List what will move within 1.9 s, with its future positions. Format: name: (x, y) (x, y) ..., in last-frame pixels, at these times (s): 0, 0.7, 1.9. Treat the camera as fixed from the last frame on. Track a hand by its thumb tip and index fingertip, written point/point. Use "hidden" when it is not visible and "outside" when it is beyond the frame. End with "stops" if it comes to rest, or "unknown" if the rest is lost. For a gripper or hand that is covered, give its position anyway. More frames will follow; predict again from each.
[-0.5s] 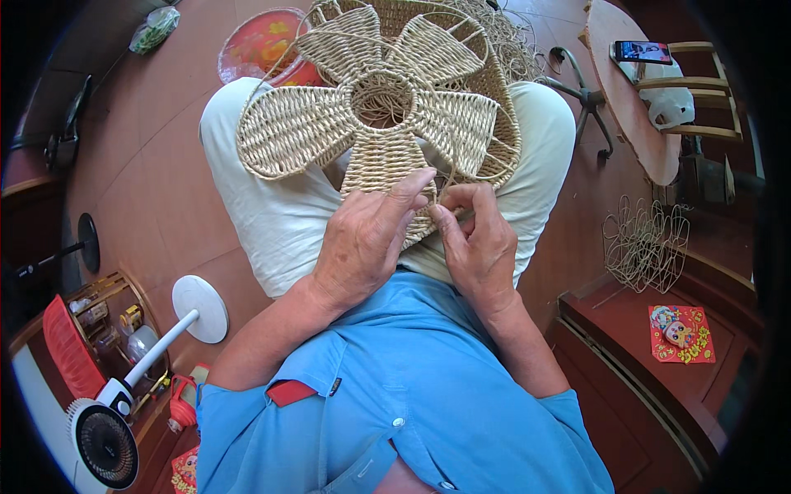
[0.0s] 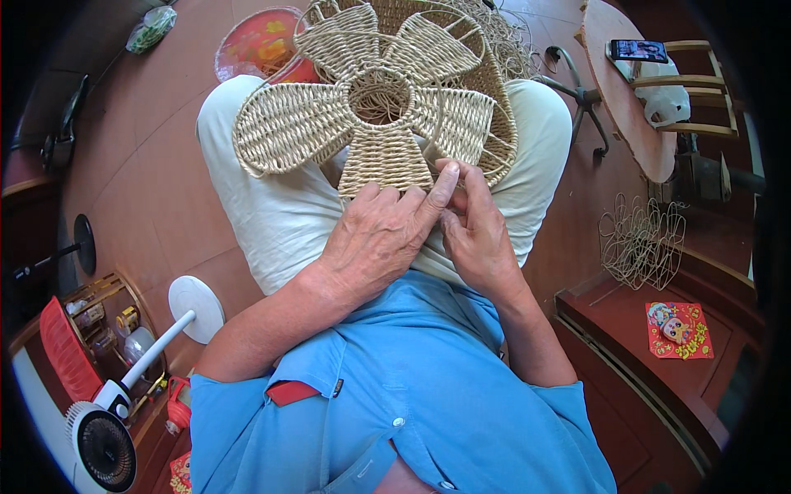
long straw weaving cord: (279, 70) (304, 100) hidden
left hand: (413, 218)/(452, 168) (352, 221)/(347, 215) (388, 204)/(384, 165)
right hand: (440, 207)/(444, 165) (414, 225)/(399, 204) (400, 225)/(394, 205)

